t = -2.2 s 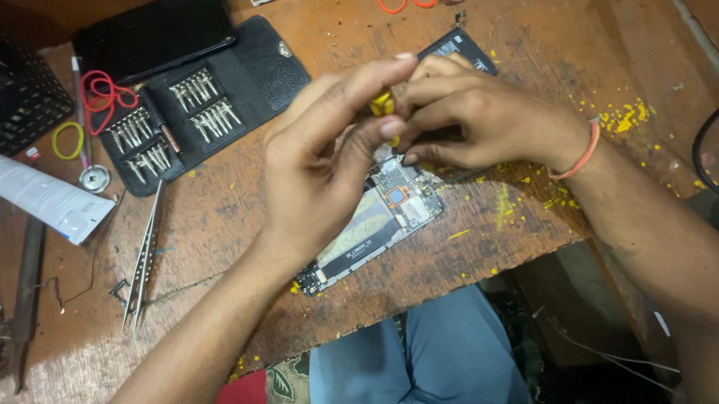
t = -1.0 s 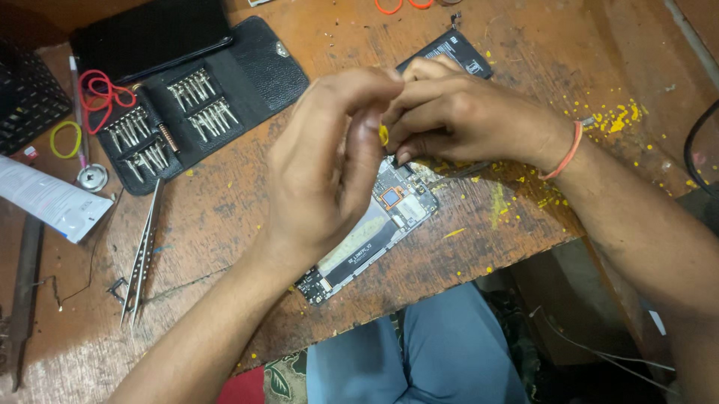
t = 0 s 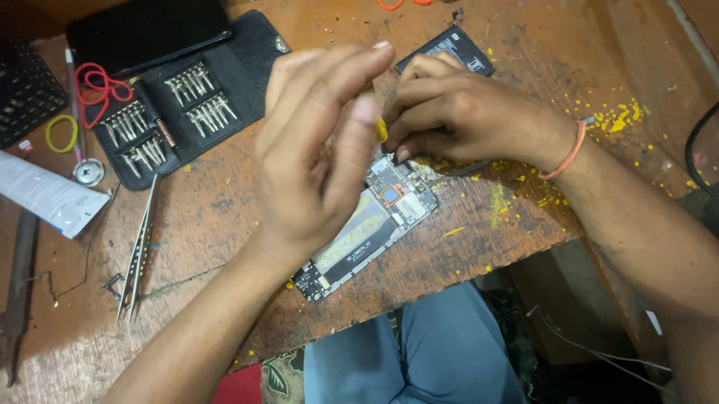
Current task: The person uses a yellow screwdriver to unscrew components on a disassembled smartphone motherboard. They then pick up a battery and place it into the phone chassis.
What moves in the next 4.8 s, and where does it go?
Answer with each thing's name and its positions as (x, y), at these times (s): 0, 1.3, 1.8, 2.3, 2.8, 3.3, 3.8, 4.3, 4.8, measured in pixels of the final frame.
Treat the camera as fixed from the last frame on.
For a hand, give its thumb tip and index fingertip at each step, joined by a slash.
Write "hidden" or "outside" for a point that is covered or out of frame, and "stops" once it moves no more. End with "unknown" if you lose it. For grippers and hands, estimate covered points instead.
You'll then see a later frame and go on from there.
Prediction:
yellow screwdriver: (381, 129) (380, 119) (385, 112) (372, 110) (383, 109) (389, 100) (394, 132) (400, 133) (410, 68)
left hand: (368, 102)/(376, 60) (385, 124)/(383, 79) (409, 129)/(398, 73) (397, 122)/(387, 65) (408, 125)/(402, 69) (405, 113)/(409, 72) (397, 108)/(410, 59) (399, 99)/(415, 57) (409, 93)/(429, 38)
right hand: (403, 167)/(393, 148) (402, 165)/(395, 140) (401, 156)/(395, 125) (395, 160)/(390, 132) (404, 153)/(402, 131) (410, 158)/(395, 125) (410, 164)/(409, 131) (406, 161)/(393, 128) (403, 151)/(388, 95)

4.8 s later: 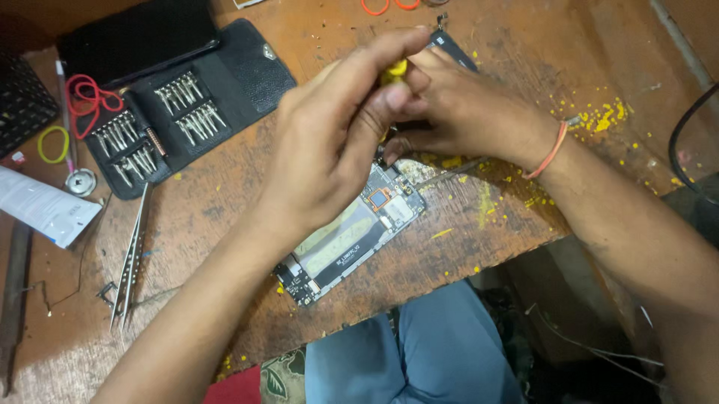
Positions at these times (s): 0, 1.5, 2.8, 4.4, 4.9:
yellow screwdriver: (393, 75) hidden (383, 120) hidden (203, 128)
opened smartphone chassis with motherboard: (349, 230) (343, 229) (312, 209) (329, 249) (338, 198)
left hand: (393, 98)/(410, 47) (388, 95)/(394, 64) (402, 133)/(420, 101) unknown
right hand: (394, 155)/(377, 103) (381, 128)/(378, 124) (390, 146)/(402, 138) (376, 278)/(319, 240) (389, 255)/(330, 199)

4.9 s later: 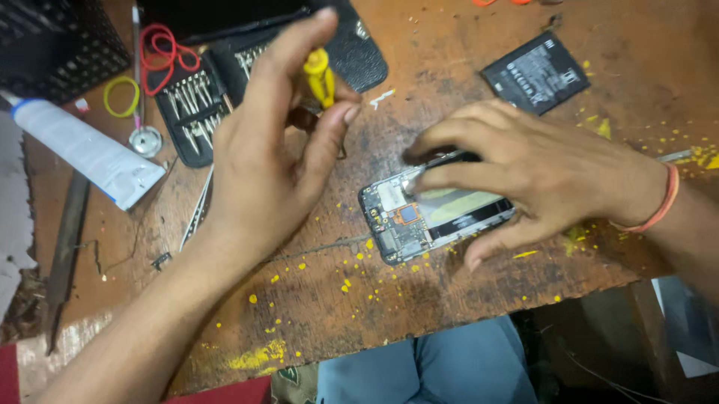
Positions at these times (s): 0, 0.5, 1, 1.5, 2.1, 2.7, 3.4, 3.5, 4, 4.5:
yellow screwdriver: (322, 83) (385, 209) (384, 211) (387, 217) (406, 229) (405, 250) hidden hidden hidden hidden
opened smartphone chassis with motherboard: (447, 202) (437, 226) (435, 219) (436, 218) (440, 212) (451, 200) stops
left hand: (350, 109)/(321, 29) (391, 239)/(399, 162) (391, 231)/(408, 167) (391, 235)/(411, 176) (390, 243)/(433, 202) (389, 231)/(430, 199) (405, 288)/(463, 273) (422, 331)/(472, 285) (427, 328)/(486, 309) (429, 330)/(482, 344)
right hand: (472, 273)/(419, 192) (429, 266)/(421, 221) (437, 261)/(423, 220) (432, 261)/(422, 225) (429, 257)/(389, 201) (429, 256)/(409, 244) (442, 279)/(439, 269) (441, 280)/(445, 264) (441, 280)/(439, 274) (444, 287)/(425, 271)

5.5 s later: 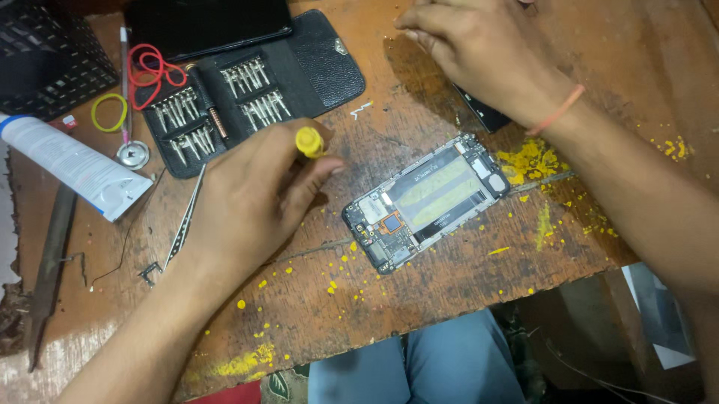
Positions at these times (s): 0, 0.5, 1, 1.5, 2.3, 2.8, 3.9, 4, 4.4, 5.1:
left hand: (341, 168)/(318, 144) (344, 169)/(312, 153) (338, 167)/(307, 146) (328, 166)/(300, 154) (326, 177)/(297, 151) (326, 170)/(301, 157) (332, 173)/(304, 168) (332, 174)/(304, 167) (325, 174)/(302, 163) (326, 176)/(300, 164)
right hand: (417, 40)/(414, 31) (402, 48)/(408, 38) (426, 51)/(445, 53) (386, 233)/(376, 223) (388, 254)/(369, 240) (387, 250)/(374, 236) (393, 256)/(365, 244) (391, 255)/(364, 244) (389, 248)/(369, 238) (388, 264)/(372, 246)

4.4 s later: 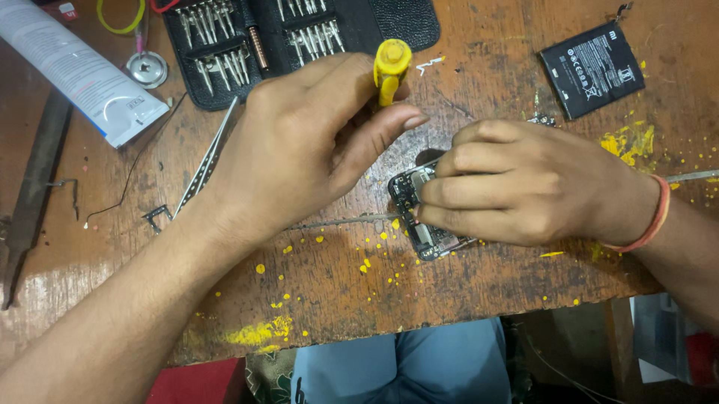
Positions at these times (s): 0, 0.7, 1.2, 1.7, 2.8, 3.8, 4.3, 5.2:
yellow screwdriver: (390, 74) (388, 78) (390, 80) (395, 81) (355, 62) (431, 147) (429, 148) (458, 157)
opened smartphone chassis with motherboard: (465, 196) (465, 196) (465, 196) (465, 196) (465, 196) (475, 207) (475, 208) (479, 203)
left hand: (412, 117)/(385, 96) (412, 120)/(382, 97) (411, 124)/(379, 99) (415, 125)/(385, 96) (404, 106)/(377, 30) (448, 194)/(450, 74) (447, 199)/(450, 73) (443, 185)/(507, 117)
right hand: (448, 221)/(427, 205) (442, 238)/(429, 214) (443, 229)/(430, 215) (446, 225)/(431, 210) (442, 220)/(425, 201) (447, 219)/(451, 193) (445, 220)/(452, 194) (450, 206)/(439, 173)

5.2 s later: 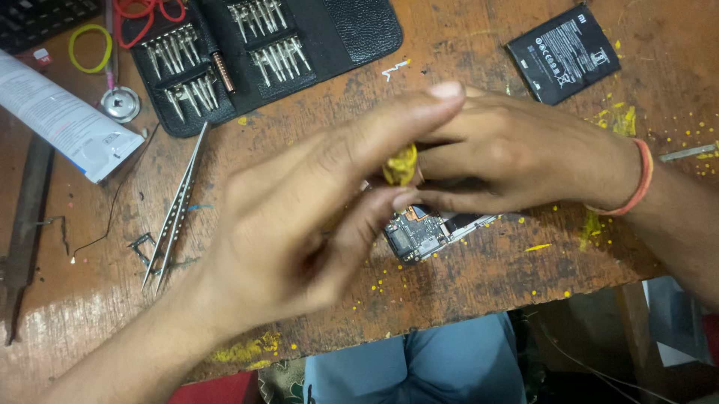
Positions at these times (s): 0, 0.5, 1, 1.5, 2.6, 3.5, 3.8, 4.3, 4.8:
yellow screwdriver: (400, 167) hidden hidden hidden (395, 225) (364, 177) (254, 47) (276, 29) (206, 39)
opened smartphone chassis with motherboard: (454, 204) (456, 201) (453, 203) (454, 210) (457, 184) (437, 184) (425, 204) stops
left hand: (394, 195)/(437, 126) (388, 221)/(455, 168) (435, 251)/(470, 196) (420, 230)/(461, 191) (388, 225)/(437, 172) (389, 197)/(392, 90) (302, 88)/outside (313, 74)/outside (250, 79)/outside
right hand: (422, 211)/(407, 179) (428, 206)/(410, 178) (435, 217)/(414, 178) (425, 219)/(399, 181) (499, 232)/(427, 149) (478, 235)/(396, 149) (465, 83)/(456, 44) outside unknown

